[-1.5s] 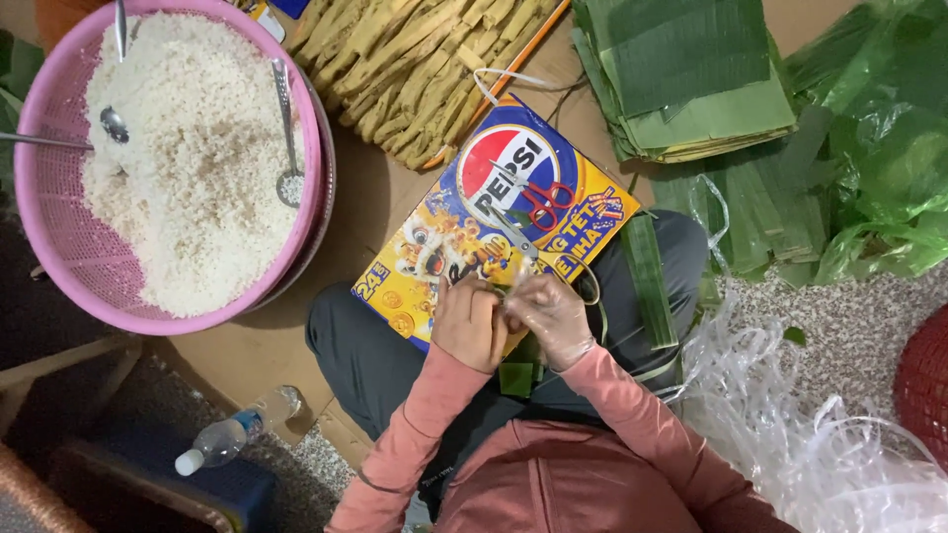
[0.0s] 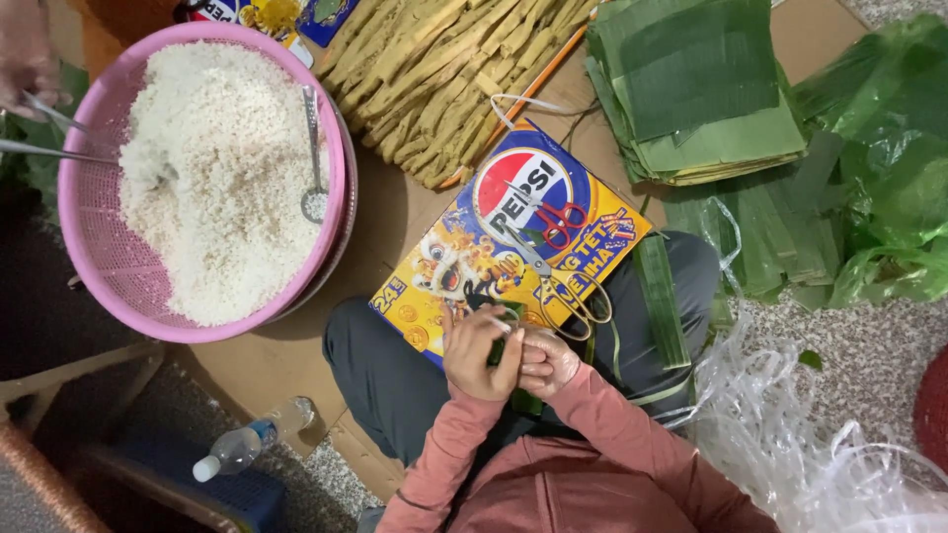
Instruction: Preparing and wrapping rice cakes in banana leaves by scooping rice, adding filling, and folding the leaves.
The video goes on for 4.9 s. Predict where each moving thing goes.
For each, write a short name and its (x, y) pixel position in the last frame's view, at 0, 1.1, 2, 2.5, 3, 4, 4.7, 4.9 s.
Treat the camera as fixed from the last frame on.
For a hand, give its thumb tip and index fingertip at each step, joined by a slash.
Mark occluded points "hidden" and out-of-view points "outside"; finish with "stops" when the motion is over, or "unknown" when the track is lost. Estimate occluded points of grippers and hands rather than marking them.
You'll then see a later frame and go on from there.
banana-leaf-wrapped rice cake: (501, 329) (504, 324) (505, 333) (494, 328) (498, 335) (510, 329) (480, 313) (484, 317)
white plastic tying string: (505, 318) (512, 317) (528, 300) (530, 337) (538, 312) (512, 336) (475, 312) (479, 309)
left hand: (520, 330)/(507, 329) (509, 314)/(510, 325) (517, 331)/(509, 331) (492, 324)/(490, 327) (498, 326)/(499, 327) (515, 338)/(514, 332) (428, 294)/(452, 284) (424, 316)/(442, 277)
right hand: (520, 332)/(530, 339) (524, 319)/(526, 340) (512, 309)/(520, 327) (559, 324)/(579, 307) (509, 327)/(514, 327) (527, 330)/(523, 335) (489, 349)/(504, 288) (487, 354)/(499, 310)

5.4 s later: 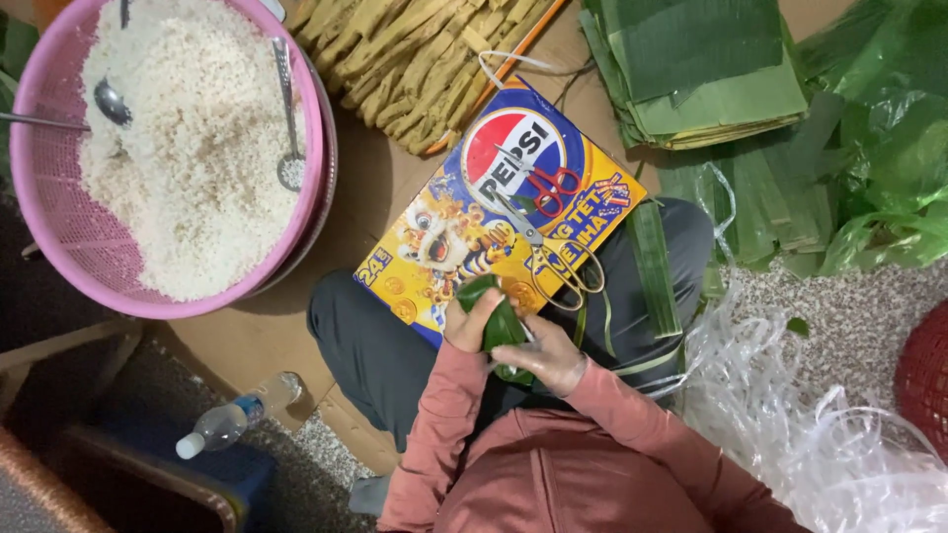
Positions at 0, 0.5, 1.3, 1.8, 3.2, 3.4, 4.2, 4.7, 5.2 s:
banana-leaf-wrapped rice cake: (496, 323) (500, 337) (505, 343) (498, 344) (494, 336) (496, 339) (501, 345) (492, 349) (486, 341)
white plastic tying string: hidden hidden (499, 318) (492, 316) (487, 316) (485, 320) (495, 336) (481, 335) (477, 337)
thin dark leaf strip: hidden hidden hidden (477, 323) (504, 338) (507, 337) (522, 322) (512, 329) (513, 333)
left hand: (490, 288)/(501, 283) (483, 285)/(488, 284) (498, 354)/(479, 287) (470, 329)/(472, 291) (501, 354)/(464, 290) (493, 343)/(464, 295) (511, 355)/(473, 318) (494, 348)/(451, 307) (496, 345)/(450, 321)
right hand: (498, 353)/(499, 338) (513, 345)/(521, 339) (514, 354)/(520, 324) (518, 359)/(527, 355) (523, 345)/(516, 324) (518, 347)/(513, 325) (523, 327)/(516, 313) (537, 340)/(526, 342) (523, 349)/(524, 342)

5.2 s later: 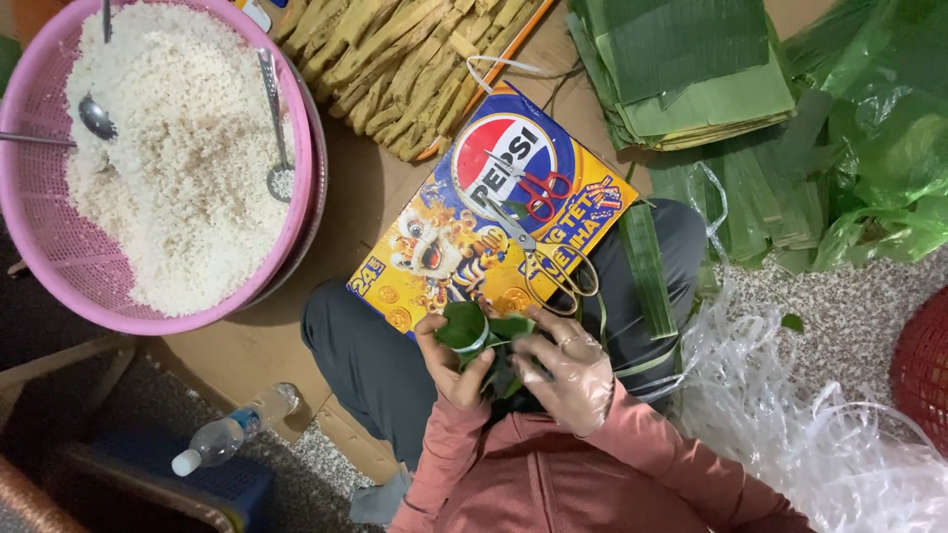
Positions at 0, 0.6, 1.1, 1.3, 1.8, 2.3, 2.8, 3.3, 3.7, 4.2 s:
banana-leaf-wrapped rice cake: (480, 346) (485, 353) (492, 355) (495, 363) (473, 353) (437, 347) (319, 370) outside hidden hidden
white plastic tying string: (471, 342) (473, 336) (481, 342) (489, 344) (459, 340) (417, 340) hidden hidden hidden hidden
thin dark leaf strip: (505, 343) (512, 347) (517, 350) (514, 364) (488, 396) (452, 415) (479, 281) stops
left hand: (490, 350)/(443, 327) (495, 355)/(453, 306) (509, 338)/(473, 307) (503, 347)/(473, 298) (483, 407)/(492, 334) (447, 391)/(453, 327) (364, 382)/(313, 338) (475, 363)/(470, 328) (513, 373)/(511, 343) (493, 369)/(490, 341)
right hand: (517, 353)/(518, 346) (560, 336)/(548, 345) (514, 359)/(517, 362) (512, 375)/(520, 377) (503, 398)/(511, 403) (491, 414)/(499, 418) (533, 308)/(540, 240) outside (678, 109)/(686, 95) (668, 104)/(678, 90)

